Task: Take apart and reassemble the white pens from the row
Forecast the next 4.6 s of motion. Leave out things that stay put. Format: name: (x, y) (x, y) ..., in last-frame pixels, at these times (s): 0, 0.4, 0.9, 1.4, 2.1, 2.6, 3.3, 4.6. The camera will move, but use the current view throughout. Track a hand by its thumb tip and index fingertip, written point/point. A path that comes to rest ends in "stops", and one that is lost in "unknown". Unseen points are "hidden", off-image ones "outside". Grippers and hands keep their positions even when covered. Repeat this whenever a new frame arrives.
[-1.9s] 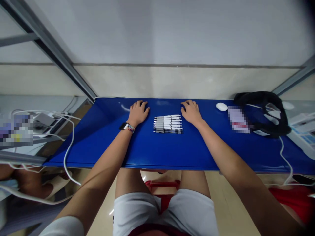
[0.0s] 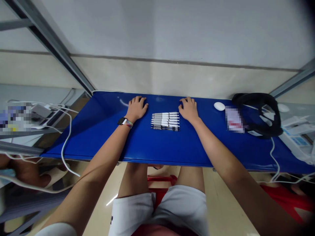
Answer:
left hand: (147, 104)/(146, 99) (147, 104)/(147, 99) (148, 104)/(147, 99) (148, 104)/(146, 98) (148, 103)/(146, 98) (146, 105)/(147, 101) (146, 105)/(147, 101) (154, 108)/(159, 109)
right hand: (181, 106)/(180, 102) (181, 105)/(180, 102) (181, 106)/(180, 102) (181, 106)/(180, 102) (181, 106)/(180, 102) (181, 106)/(180, 102) (181, 107)/(180, 103) (175, 113)/(170, 111)

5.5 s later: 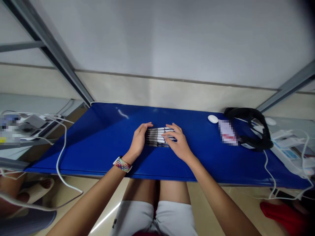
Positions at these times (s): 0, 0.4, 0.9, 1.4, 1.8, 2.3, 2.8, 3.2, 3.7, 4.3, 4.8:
dark gray click pen: (158, 146) (158, 146) (159, 148) (160, 130) (160, 112) (160, 115) (161, 115) (162, 116) (163, 115) (164, 112) (170, 112)
left hand: (147, 124)/(153, 126) (141, 127)/(145, 129) (140, 130)/(143, 130) (156, 129)/(157, 133) (156, 111)/(156, 110) (155, 114)/(154, 116) (157, 117)/(156, 113) (157, 117)/(156, 116) (155, 115)/(154, 114) (150, 113)/(150, 112) (150, 112)/(150, 113)
right hand: (165, 136)/(162, 136) (165, 151)/(160, 148) (167, 153)/(164, 151) (168, 132)/(167, 131) (168, 112)/(168, 112) (168, 116)/(168, 114) (170, 116)/(169, 115) (170, 116)/(170, 115) (171, 116)/(170, 114) (176, 113)/(175, 112) (179, 113)/(178, 112)

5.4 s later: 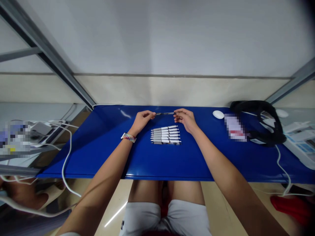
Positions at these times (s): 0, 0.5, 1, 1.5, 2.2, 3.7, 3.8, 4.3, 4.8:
left hand: (156, 113)/(155, 117) (157, 113)/(158, 112) (158, 116)/(156, 107) (158, 117)/(158, 111) (159, 116)/(159, 116) (158, 114)/(157, 111) stops
right hand: (176, 113)/(175, 112) (174, 114)/(174, 113) (174, 114)/(174, 113) (175, 113)/(174, 113) (175, 112)/(175, 113) (178, 110)/(177, 108) (178, 110)/(178, 108) (178, 108)/(175, 105) (177, 108)/(177, 108)

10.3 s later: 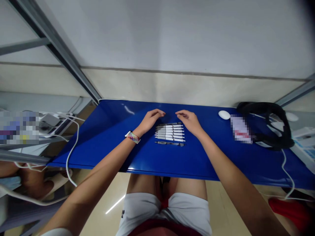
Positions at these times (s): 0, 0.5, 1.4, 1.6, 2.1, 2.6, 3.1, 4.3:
dark gray click pen: (169, 144) (169, 144) (167, 145) (167, 146) (171, 113) stops
left hand: (163, 113)/(165, 116) (163, 116)/(168, 119) (150, 111)/(154, 114) (149, 109)/(153, 112) (170, 113)/(170, 112) (166, 115)/(165, 113) (165, 113)/(164, 117) (161, 112)/(161, 111)
right hand: (178, 115)/(175, 115) (179, 121)/(175, 118) (171, 147)/(167, 147) (170, 148)/(170, 147) (176, 112)/(175, 114) (179, 113)/(179, 113) (180, 114)/(180, 112) (184, 112)/(184, 111)

